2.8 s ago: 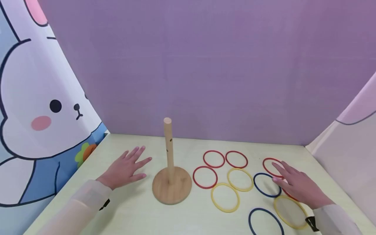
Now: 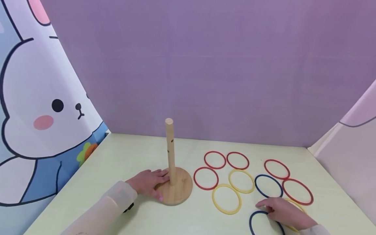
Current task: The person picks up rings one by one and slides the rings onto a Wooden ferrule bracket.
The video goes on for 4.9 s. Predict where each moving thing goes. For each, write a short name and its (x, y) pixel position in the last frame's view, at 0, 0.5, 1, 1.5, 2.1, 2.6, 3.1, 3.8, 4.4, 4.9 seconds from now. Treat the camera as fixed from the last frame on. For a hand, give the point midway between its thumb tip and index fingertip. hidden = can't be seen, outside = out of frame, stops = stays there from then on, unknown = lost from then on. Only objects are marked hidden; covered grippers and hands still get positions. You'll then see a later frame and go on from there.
blue plastic ring: (267, 227) (261, 224) (252, 220) (245, 212) (233, 188) (218, 162) (207, 143) (191, 126) (178, 127) (179, 141)
right hand: (260, 213) (260, 212) (256, 210) (250, 202) (238, 177) (227, 152) (218, 135) (204, 122) (191, 124) (190, 136)

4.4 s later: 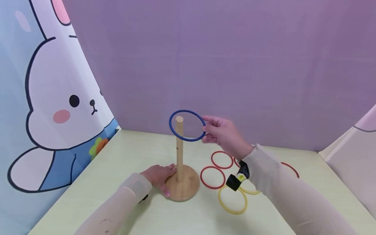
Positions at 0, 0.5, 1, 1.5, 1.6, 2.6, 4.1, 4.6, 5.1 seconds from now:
blue plastic ring: (188, 125) (188, 139) (186, 146) (185, 157) (184, 161) (184, 178) (187, 182) stops
right hand: (200, 123) (199, 135) (196, 142) (195, 153) (195, 156) (194, 174) (195, 177) (196, 178) (200, 173)

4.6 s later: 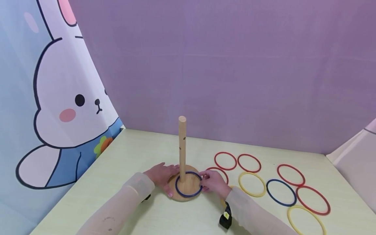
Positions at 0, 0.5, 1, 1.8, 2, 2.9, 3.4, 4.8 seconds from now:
right hand: (198, 181) (202, 175) (217, 170) (222, 174) stops

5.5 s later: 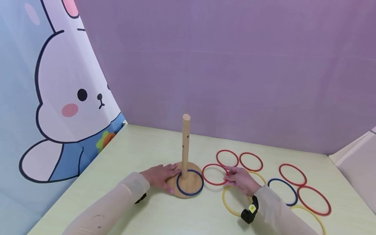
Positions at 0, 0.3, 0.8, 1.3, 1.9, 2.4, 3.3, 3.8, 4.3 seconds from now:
red plastic ring: (215, 174) (218, 168) (222, 154) (222, 140) (222, 125) (212, 116) (193, 121) (194, 130) (193, 138)
right hand: (224, 174) (227, 167) (233, 152) (235, 137) (236, 121) (226, 113) (208, 119) (207, 127) (206, 135)

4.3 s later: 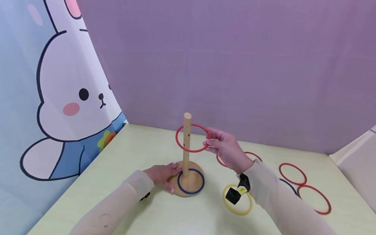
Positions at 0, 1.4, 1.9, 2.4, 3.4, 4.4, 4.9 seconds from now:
red plastic ring: (193, 138) (194, 167) (192, 174) (191, 180) stops
right hand: (206, 135) (204, 164) (202, 171) (200, 175) (202, 178) (227, 186) (226, 188)

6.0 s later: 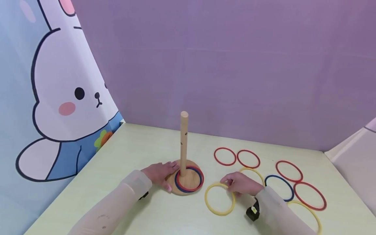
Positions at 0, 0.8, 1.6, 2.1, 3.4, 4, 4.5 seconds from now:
yellow plastic ring: (220, 199) (213, 204) (212, 195) (212, 167) (211, 143) (203, 122) (191, 120)
right hand: (223, 189) (216, 191) (215, 182) (217, 157) (214, 129) (213, 107) (203, 108)

